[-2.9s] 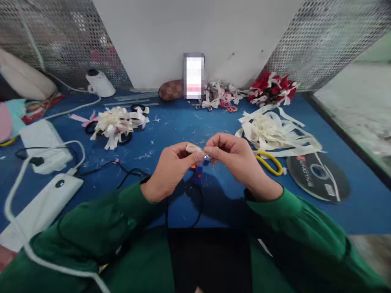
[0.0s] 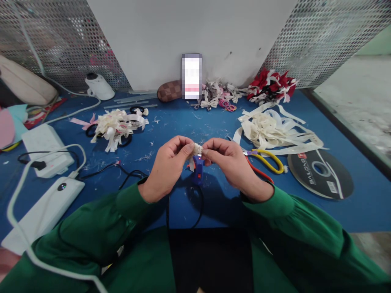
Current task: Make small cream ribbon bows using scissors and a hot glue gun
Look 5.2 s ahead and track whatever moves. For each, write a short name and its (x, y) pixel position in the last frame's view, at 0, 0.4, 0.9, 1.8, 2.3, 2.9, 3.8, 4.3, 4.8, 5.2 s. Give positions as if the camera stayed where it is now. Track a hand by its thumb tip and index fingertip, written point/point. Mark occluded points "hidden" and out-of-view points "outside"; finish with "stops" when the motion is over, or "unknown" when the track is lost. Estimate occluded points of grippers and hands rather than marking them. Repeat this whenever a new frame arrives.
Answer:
small cream ribbon bow: (197, 150) (196, 153) (198, 151) (203, 161) (201, 159) (204, 152) (201, 155) stops
left hand: (196, 143)/(195, 147) (197, 144)/(196, 150) (201, 147)/(200, 154) (207, 160)/(203, 166) (205, 159)/(201, 166) (204, 149)/(200, 150) (201, 151)/(205, 153) (200, 151)/(202, 151) (200, 149)/(200, 145) (193, 151)/(198, 148)
right hand: (200, 151)/(202, 155) (195, 149)/(204, 156) (202, 146)/(205, 154) (205, 148)/(206, 155) (200, 148)/(203, 152) (213, 139)/(213, 145) (206, 148)/(208, 153) (204, 150)/(206, 154) (205, 147)/(208, 152) (204, 152)/(205, 155)

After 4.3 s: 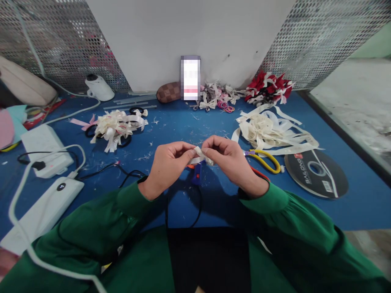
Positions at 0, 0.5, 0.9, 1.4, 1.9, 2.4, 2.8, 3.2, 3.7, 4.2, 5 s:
left hand: (199, 151)/(200, 152) (198, 150)/(198, 145) (192, 151)/(196, 148) (194, 153)/(192, 152) (192, 153)/(197, 155) (192, 151)/(194, 154) (193, 153)/(195, 152) (206, 154)/(197, 155) (204, 152)/(195, 156) (207, 158)/(201, 159) (200, 151)/(195, 159)

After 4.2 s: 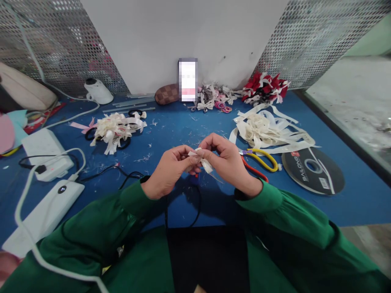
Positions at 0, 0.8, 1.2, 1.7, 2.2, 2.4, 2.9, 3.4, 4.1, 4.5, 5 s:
small cream ribbon bow: (200, 157) (194, 154) (195, 161) (194, 160) (200, 158) (198, 165) (198, 169) (194, 168) (191, 163) stops
left hand: (204, 157)/(198, 159) (197, 151)/(192, 159) (200, 160)/(194, 173) (201, 164)/(194, 171) (200, 156)/(201, 163) (199, 160)/(201, 168) (203, 167)/(194, 175) (202, 169)/(196, 176) (197, 160)/(190, 170) (202, 168)/(194, 174) (198, 163)/(190, 171)
right hand: (196, 150)/(203, 154) (200, 150)/(201, 155) (194, 157)/(188, 156) (192, 158)/(192, 161) (203, 147)/(203, 154) (196, 153)/(197, 158) (194, 155)/(199, 162) (194, 158)/(199, 165) (193, 159)/(198, 160) (197, 159)/(197, 164) (193, 157)/(193, 157)

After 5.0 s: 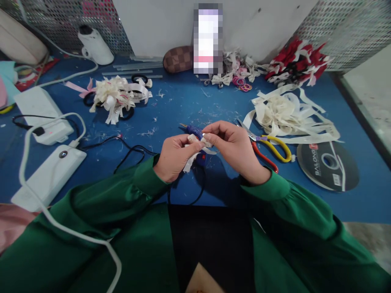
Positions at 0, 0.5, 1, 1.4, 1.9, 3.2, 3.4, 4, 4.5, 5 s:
small cream ribbon bow: (200, 143) (199, 142) (199, 140) (200, 140) (197, 139) (196, 140) (197, 141) (202, 140) (202, 138) (204, 136)
left hand: (209, 142)/(199, 150) (205, 137)/(197, 147) (206, 137)/(202, 146) (206, 138)/(203, 146) (204, 137)/(201, 140) (204, 133)/(198, 145) (204, 132)/(198, 148) (207, 138)/(203, 147) (211, 144)/(207, 143) (213, 145)/(209, 152)
right hand: (203, 135)/(204, 135) (204, 140)/(210, 149) (206, 135)/(203, 140) (206, 132)/(210, 141) (203, 136)/(205, 141) (198, 140)/(201, 135) (203, 137)/(202, 140) (205, 138)/(205, 142) (205, 136)/(205, 137) (205, 134)/(206, 137)

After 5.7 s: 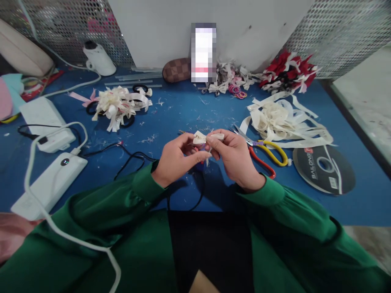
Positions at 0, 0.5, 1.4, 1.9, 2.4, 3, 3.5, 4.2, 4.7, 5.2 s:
small cream ribbon bow: (205, 139) (202, 142) (200, 146) (202, 145) (200, 144) (196, 145) (198, 151) (199, 161) (194, 146) (194, 147)
left hand: (210, 154)/(204, 145) (202, 142)/(197, 146) (198, 140)/(195, 146) (206, 144)/(203, 150) (203, 143)/(201, 150) (201, 142)/(199, 145) (202, 146)/(197, 159) (208, 160)/(198, 169) (201, 144)/(197, 153) (205, 146)/(200, 157)
right hand: (205, 136)/(207, 142) (202, 141)/(203, 144) (197, 144)/(199, 149) (199, 144)/(201, 148) (203, 143)/(202, 141) (200, 145)/(205, 153) (203, 140)/(203, 149) (204, 144)/(206, 154) (197, 144)/(201, 148) (196, 142)/(198, 147)

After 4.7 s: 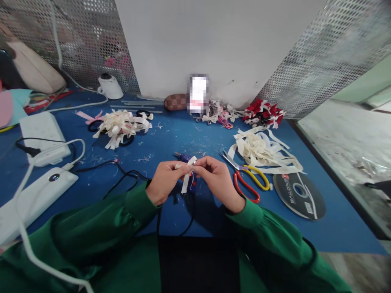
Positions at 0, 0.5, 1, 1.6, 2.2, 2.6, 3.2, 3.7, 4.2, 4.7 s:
small cream ribbon bow: (189, 168) (189, 169) (194, 170) (193, 177) (188, 162) (191, 165) (190, 167) (189, 164) (190, 166) (191, 170)
left hand: (196, 167)/(191, 174) (199, 169)/(194, 179) (197, 164)/(197, 178) (203, 176)/(194, 184) (193, 160)/(190, 165) (195, 163)/(193, 168) stops
right hand: (192, 166)/(195, 170) (191, 165)/(192, 169) (197, 163)/(200, 171) (197, 165)/(201, 175) (189, 170)/(189, 178) (185, 173)/(189, 184) (189, 183)/(187, 189) (190, 184)/(188, 191) (187, 178)/(190, 189) (194, 171)/(200, 183)

